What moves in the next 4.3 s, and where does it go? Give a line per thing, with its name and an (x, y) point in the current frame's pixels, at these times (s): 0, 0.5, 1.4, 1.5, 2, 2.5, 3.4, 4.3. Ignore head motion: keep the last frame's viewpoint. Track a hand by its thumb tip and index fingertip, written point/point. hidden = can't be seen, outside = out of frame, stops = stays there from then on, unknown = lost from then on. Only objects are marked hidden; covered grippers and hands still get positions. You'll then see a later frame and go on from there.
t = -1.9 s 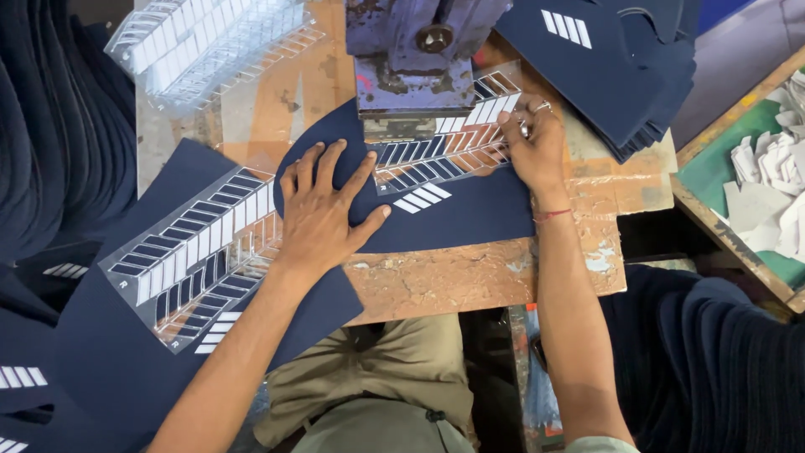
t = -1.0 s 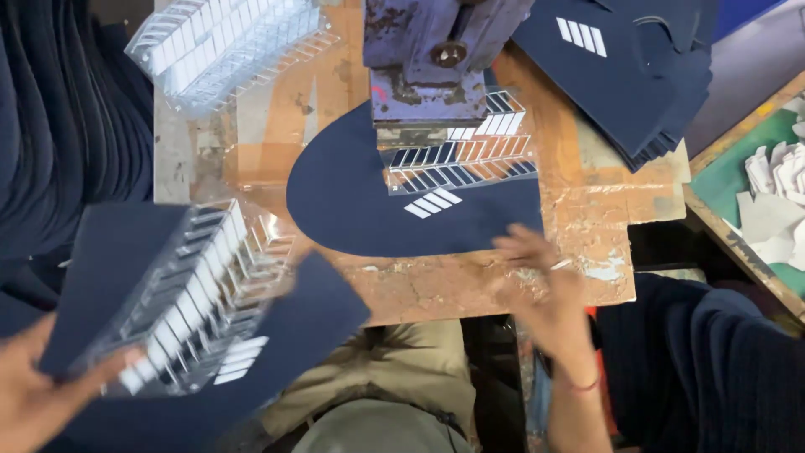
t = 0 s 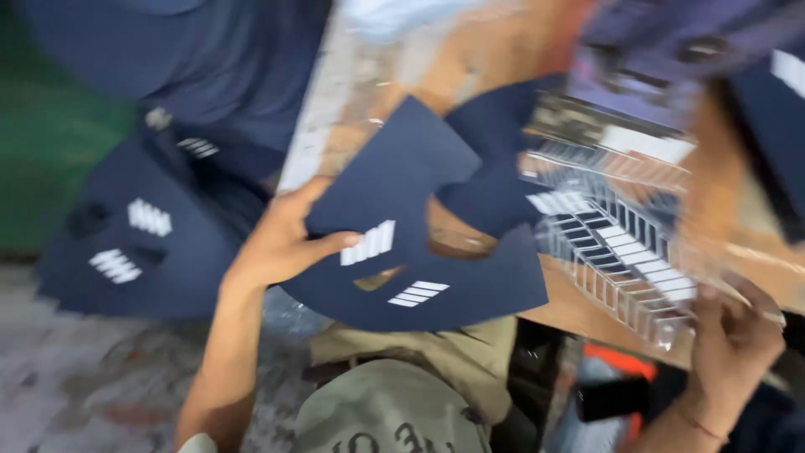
navy shoe upper with white stripes: (396, 252) (159, 231) (292, 206) stops
navy shoe upper with white stripes: (522, 164) (522, 164) (522, 164) (522, 164) (558, 194) (366, 212) (357, 211) (357, 211)
navy shoe upper with white stripes: (777, 101) (777, 101) (777, 101) (777, 101) outside outside (541, 190) (560, 178)
clear transfer sheet with white stripes: (623, 258) (630, 270) (770, 325) (770, 325) (770, 325) (770, 325) (770, 325) (691, 284)
clear transfer sheet with white stripes: (610, 157) (610, 157) (610, 157) (610, 157) (633, 175) (400, 181) (371, 173) (371, 173)
left hand: (349, 236)/(342, 189) (141, 261)/(70, 282) (530, 150)/(508, 112) (477, 156)/(461, 137) (588, 163)/(565, 92) (375, 190)/(345, 118) (563, 161)/(545, 80) (540, 204)/(553, 147)
right hand: (702, 301)/(724, 286) (676, 284)/(681, 274) (769, 172)/outside (755, 162)/outside outside outside (630, 187)/(668, 151) outside

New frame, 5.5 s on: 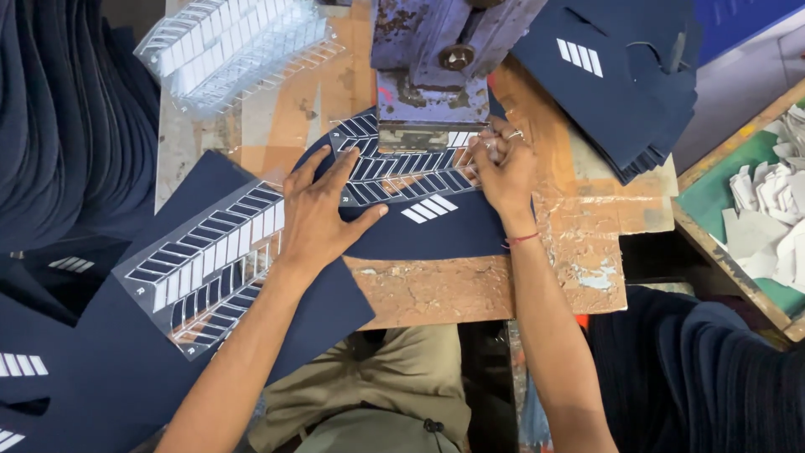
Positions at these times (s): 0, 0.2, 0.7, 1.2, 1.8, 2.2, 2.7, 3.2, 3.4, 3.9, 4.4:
navy shoe upper with white stripes: (189, 321) (189, 321) (189, 321) (226, 370) (346, 286) (182, 360) (7, 405) (109, 354) stops
navy shoe upper with white stripes: (405, 191) (406, 191) (412, 195) (412, 195) (412, 195) (412, 195) (412, 195) (418, 188) (420, 187) (243, 285) (215, 293)
navy shoe upper with white stripes: (610, 60) (610, 60) (610, 60) (610, 60) (610, 60) (610, 60) (610, 60) (610, 60) (610, 60) (759, 50) (425, 252)
clear transfer sheet with white stripes: (413, 157) (413, 157) (414, 161) (414, 161) (414, 161) (414, 161) (414, 161) (419, 157) (417, 157) (232, 255) (202, 254)
clear transfer sheet with white stripes: (208, 264) (208, 264) (208, 264) (237, 347) outside (529, 218) (542, 226) (594, 253) stops
left hand: (384, 212)/(353, 150) (383, 212)/(353, 150) (337, 228)/(310, 171) (176, 382)/(177, 335) (329, 203)/(334, 205) (166, 353)/(140, 315) outside (404, 153)/(355, 89) (398, 159)/(358, 102) (210, 258)/(138, 208) (411, 237)/(372, 160)
right hand: (473, 140)/(484, 123) (473, 141)/(483, 125) (490, 160)/(505, 135) (446, 330)/(480, 246) (407, 417)/(391, 411) (574, 232)/(582, 216) (584, 245)/(595, 237) (631, 247)/(658, 244) (606, 160)/(673, 113) (750, 68)/(768, 62) (479, 300)/(484, 258)

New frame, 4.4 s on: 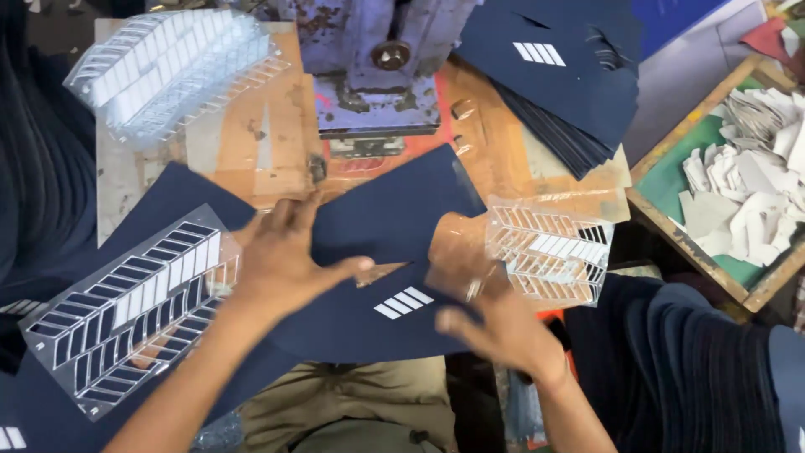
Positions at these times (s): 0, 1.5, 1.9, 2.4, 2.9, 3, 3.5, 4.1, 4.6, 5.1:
navy shoe upper with white stripes: (145, 346) (145, 346) (145, 346) (145, 346) (145, 346) (145, 346) (167, 344) (311, 322) (301, 332) outside
navy shoe upper with white stripes: (377, 279) (372, 220) (365, 214) (364, 205) (365, 208) (367, 207) (374, 204) stops
clear transfer sheet with white stripes: (132, 308) (132, 308) (132, 308) (132, 308) (132, 308) (132, 308) (175, 303) (305, 280) (451, 312) (500, 209)
clear transfer sheet with white stripes: (550, 252) (376, 219) (368, 177) (367, 171) (365, 174) (367, 173) (373, 170) stops
left hand: (363, 265)/(316, 190) (348, 236)/(331, 183) (343, 234)/(277, 153) (340, 230)/(313, 176) (338, 231)/(308, 177) (339, 231)/(309, 177) (181, 278)/(118, 240) (296, 219)/(302, 229) (305, 269)/(306, 243) outside
right hand: (439, 321)/(440, 277) (448, 206)/(448, 202) (428, 150)/(433, 146) (428, 145)/(437, 135) (427, 148)/(438, 129) (428, 150)/(437, 131) (475, 201)/(481, 181) (369, 244)/(394, 177) (516, 281)/(513, 299) (539, 210)/(531, 216)

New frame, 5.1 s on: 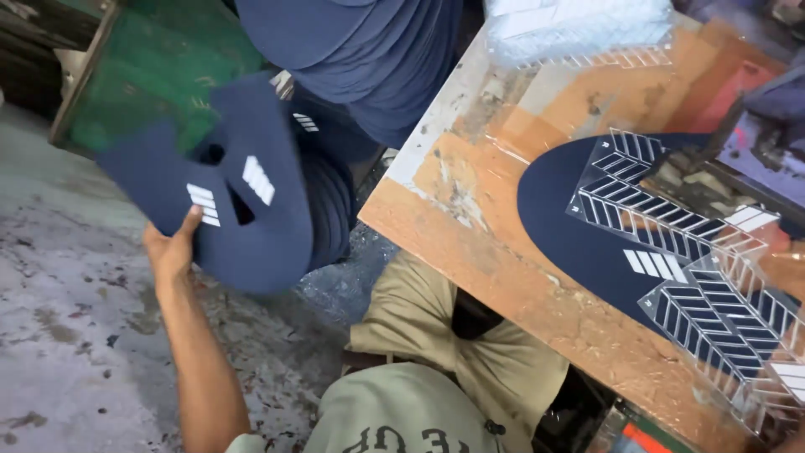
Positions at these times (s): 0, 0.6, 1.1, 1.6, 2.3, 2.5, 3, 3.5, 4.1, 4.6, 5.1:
navy shoe upper with white stripes: (229, 195) (478, 191) stops
navy shoe upper with white stripes: (642, 233) (672, 244) (578, 232) (458, 210) stops
navy shoe upper with white stripes: outside outside outside outside (651, 230) (646, 236) (650, 240) (672, 241) (660, 241) (649, 236) (643, 235)
clear transfer sheet with white stripes: (736, 346) (779, 410) outside outside outside outside outside (584, 217) (624, 193) (628, 182) (621, 182)
clear transfer sheet with white stripes: (667, 201) (691, 219) (580, 204) (469, 173) stops
left hand: (210, 213)/(183, 199) (652, 201)/(646, 102) (563, 197)/(558, 135) (575, 185)/(573, 145) (655, 209)/(673, 126) (656, 215)/(662, 127) (627, 265)/(646, 198) (629, 269)/(656, 209) (627, 281)/(652, 223) (632, 252)/(647, 179) (629, 252)/(651, 181)
right hand: (779, 386)/(757, 382) outside outside outside (716, 251)/(765, 220) (724, 255)/(772, 226) outside (708, 265)/(712, 241) (727, 243)/(745, 230) (723, 235)/(740, 224) (723, 235)/(741, 225)

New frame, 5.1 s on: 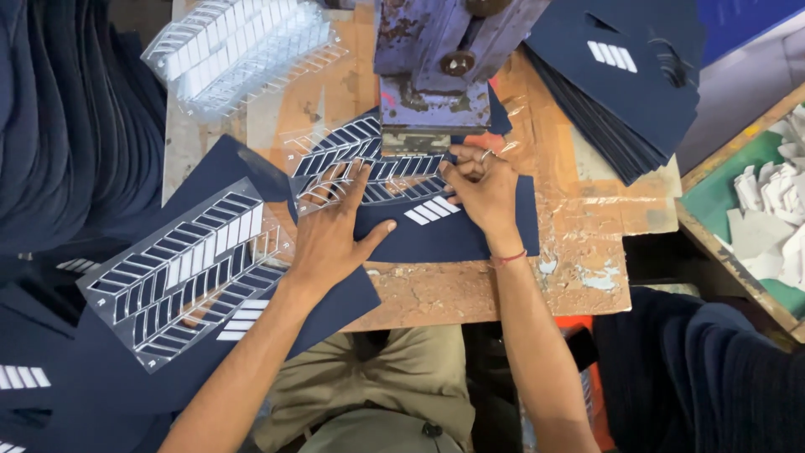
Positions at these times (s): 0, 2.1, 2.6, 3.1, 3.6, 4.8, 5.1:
navy shoe upper with white stripes: (204, 312) (9, 408) (48, 402) stops
navy shoe upper with white stripes: (409, 191) (440, 175) (417, 193) (292, 278) (252, 291) stops
navy shoe upper with white stripes: (635, 55) (635, 55) (635, 55) (598, 52) hidden (431, 187) (433, 187)
clear transfer sheet with white stripes: (367, 161) (398, 151) (388, 171) (241, 277) (199, 294) stops
clear transfer sheet with white stripes: (186, 271) (532, 234) (601, 263) (595, 251) (595, 251) (595, 251) (670, 262)
left hand: (390, 224)/(362, 163) outside (427, 161)/(379, 90) (277, 257)/(213, 210) (283, 198)/(238, 144) (412, 188)/(373, 129) (418, 233)/(394, 171)
right hand: (443, 164)/(451, 149) (596, 248)/(610, 240) (644, 256)/(657, 253) (557, 105)/(594, 62) unknown

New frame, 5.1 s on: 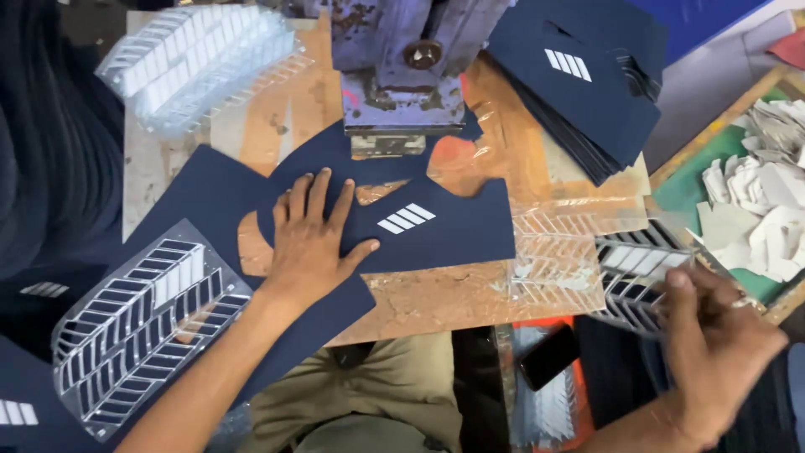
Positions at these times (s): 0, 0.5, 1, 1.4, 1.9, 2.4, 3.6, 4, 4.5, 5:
navy shoe upper with white stripes: (201, 315) (201, 315) (201, 315) (201, 315) (201, 315) (185, 343) (158, 393) outside outside outside
clear transfer sheet with white stripes: (604, 267) (288, 228) (339, 175) (332, 174) (334, 174) (327, 186) stops
clear transfer sheet with white stripes: (199, 57) (199, 57) (199, 57) (199, 57) (199, 57) (199, 57) (199, 57) (199, 57) (189, 52) (145, 58)
left hand: (373, 246)/(345, 186) (371, 243)/(349, 193) (369, 248)/(347, 196) (358, 234)/(333, 186) (358, 234)/(330, 182) (196, 295)/(163, 234) (111, 396)/(70, 380) outside (184, 93)/(98, 61) (158, 114)/(54, 33)
right hand: (666, 279)/(663, 277) (371, 202)/(368, 202) (413, 172)/(420, 155) (412, 167)/(416, 150) (411, 169)/(419, 149) (446, 246)/(448, 229) (458, 292)/(456, 283) (489, 250)/(492, 246) (486, 254)/(490, 247) (475, 262)/(477, 253)

